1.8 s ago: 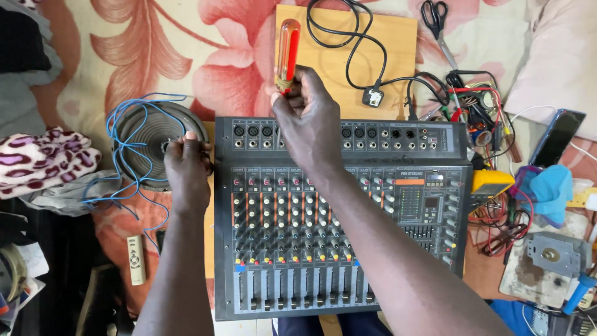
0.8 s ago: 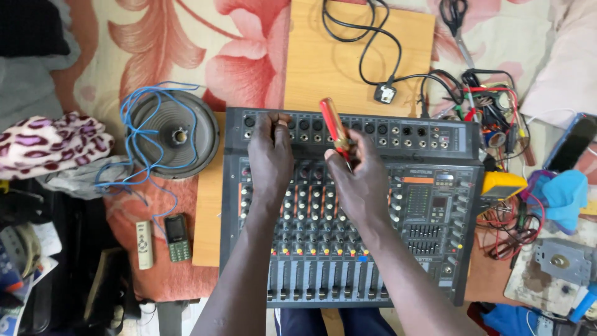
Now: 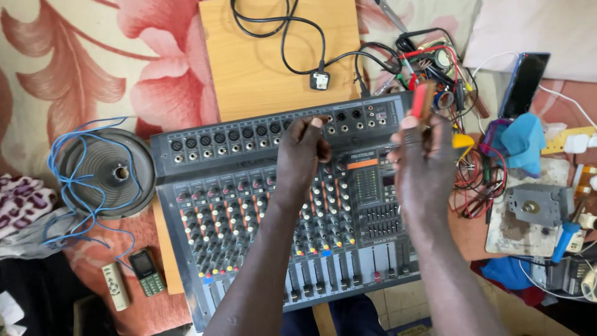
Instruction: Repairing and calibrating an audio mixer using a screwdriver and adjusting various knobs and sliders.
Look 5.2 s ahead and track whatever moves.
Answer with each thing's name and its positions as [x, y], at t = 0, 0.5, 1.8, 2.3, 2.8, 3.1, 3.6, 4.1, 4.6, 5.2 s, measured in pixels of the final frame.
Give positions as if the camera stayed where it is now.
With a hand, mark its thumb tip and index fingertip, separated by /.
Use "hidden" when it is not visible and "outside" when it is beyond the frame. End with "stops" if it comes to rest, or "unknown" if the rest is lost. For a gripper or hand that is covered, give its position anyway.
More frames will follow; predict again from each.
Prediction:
red-handled screwdriver: [419, 112] [494, 105] [528, 183] [530, 179] [508, 171] [496, 175] [492, 172] [497, 179] [493, 176] [502, 176]
left hand: [315, 122]/[324, 119] [361, 144]/[358, 139] [429, 170]/[429, 159] [428, 170]/[428, 159] [427, 171]/[426, 159] [424, 169]/[431, 159] [422, 169]/[431, 158] [424, 165]/[426, 162] [419, 160]/[426, 164] [425, 160]/[427, 164]
right hand: [410, 122]/[412, 118] [490, 99]/[498, 94] [512, 185]/[556, 178] [510, 164]/[538, 174] [490, 168]/[523, 169] [480, 180]/[506, 169] [500, 159]/[523, 168] [511, 172]/[526, 180] [509, 169]/[524, 176] [513, 178]/[523, 168]

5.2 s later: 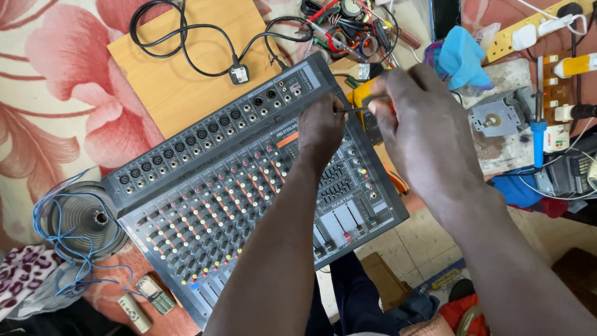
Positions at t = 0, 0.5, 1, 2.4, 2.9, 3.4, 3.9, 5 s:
red-handled screwdriver: [368, 107] [378, 80] [397, 90] [437, 180] [424, 196] [422, 193] [422, 190] [412, 180]
left hand: [343, 113]/[345, 116] [349, 114]/[346, 114] [348, 115]/[347, 112] [379, 168]/[388, 173] [369, 168]/[369, 162] [369, 165]/[373, 157] [372, 167]/[375, 161] [373, 168]/[372, 163]
right hand: [375, 105]/[384, 92] [351, 92]/[362, 82] [363, 100]/[370, 93] [427, 181]/[454, 172] [415, 192]/[432, 186] [416, 193]/[432, 189] [416, 192]/[432, 184] [422, 173]/[433, 179]

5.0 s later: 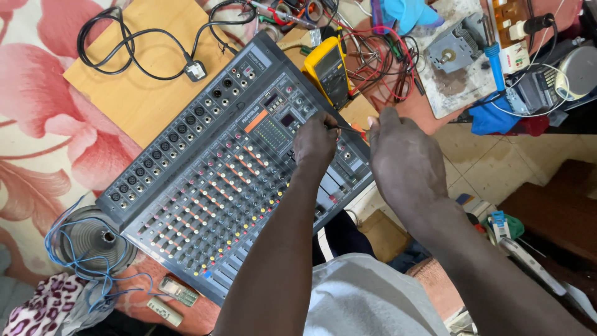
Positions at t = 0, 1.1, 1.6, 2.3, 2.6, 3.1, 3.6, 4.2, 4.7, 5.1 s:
red-handled screwdriver: [363, 133] [367, 132] [370, 137] [359, 138] [348, 135] [357, 142] [361, 138] [369, 137] [380, 146] [395, 147]
right hand: [369, 125]/[381, 128] [375, 130]/[386, 133] [376, 133]/[392, 136] [371, 148]/[370, 137] [361, 136]/[389, 121] [370, 154]/[356, 134] [369, 152]/[360, 126] [364, 144]/[378, 127] [386, 156]/[378, 142] [402, 158]/[403, 140]

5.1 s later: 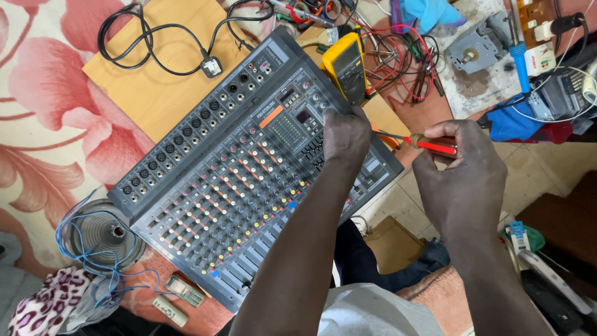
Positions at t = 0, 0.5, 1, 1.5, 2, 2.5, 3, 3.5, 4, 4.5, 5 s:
red-handled screwdriver: [420, 142] [418, 138] [405, 135] [405, 133] [405, 135] [402, 137] [395, 133] [402, 133] [430, 140] [433, 144] [429, 154]
left hand: [352, 123]/[352, 120] [349, 127]/[352, 121] [342, 119]/[353, 127] [343, 120]/[355, 126] [341, 119]/[355, 126] [345, 117]/[354, 127] [356, 133]/[354, 129] [353, 133]/[354, 119] [354, 123]/[352, 119] [347, 119]/[346, 130] [356, 148]/[371, 155]
right hand: [427, 154]/[429, 135] [420, 145]/[431, 133] [406, 138]/[419, 128] [404, 136]/[417, 126] [405, 137]/[418, 128] [402, 136]/[411, 135] [406, 130]/[414, 130] [409, 129]/[416, 133] [433, 142]/[440, 133] [432, 149]/[447, 134] [430, 162]/[449, 156]

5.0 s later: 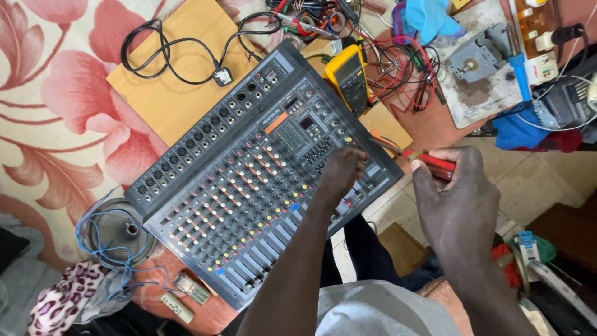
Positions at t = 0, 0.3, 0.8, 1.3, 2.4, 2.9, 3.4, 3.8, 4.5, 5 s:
red-handled screwdriver: [418, 159] [430, 180] [447, 202] [439, 202] [438, 196] [439, 198] [433, 198] [436, 195] [432, 194] [431, 195]
left hand: [355, 153]/[369, 160] [375, 163]/[378, 166] [376, 176]/[380, 173] [380, 183]/[384, 173] [378, 181]/[387, 169] [379, 183]/[387, 171] [383, 180]/[389, 171] [383, 183]/[388, 171] [383, 183]/[389, 171] [386, 178]/[389, 171]
right hand: [418, 166]/[436, 160] [429, 190]/[445, 182] [449, 213]/[463, 206] [438, 211]/[450, 203] [433, 200]/[449, 193] [434, 201]/[447, 194] [431, 203]/[437, 189] [435, 203]/[444, 194] [427, 196]/[444, 201] [431, 201]/[438, 195]

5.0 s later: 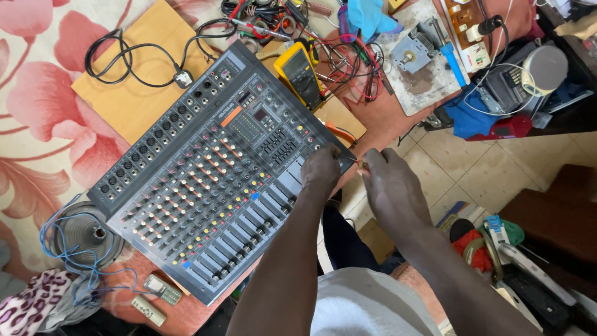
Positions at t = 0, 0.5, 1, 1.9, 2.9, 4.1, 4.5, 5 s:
red-handled screwdriver: [361, 164] [347, 158] [344, 161] [353, 166] [355, 156] [360, 161] [364, 163] [365, 162]
right hand: [360, 169]/[368, 165] [356, 172]/[357, 162] [347, 165]/[354, 153] [342, 163]/[361, 166] [358, 165]/[363, 151] [363, 163]/[375, 162] [360, 168]/[375, 157] [364, 172]/[371, 154]

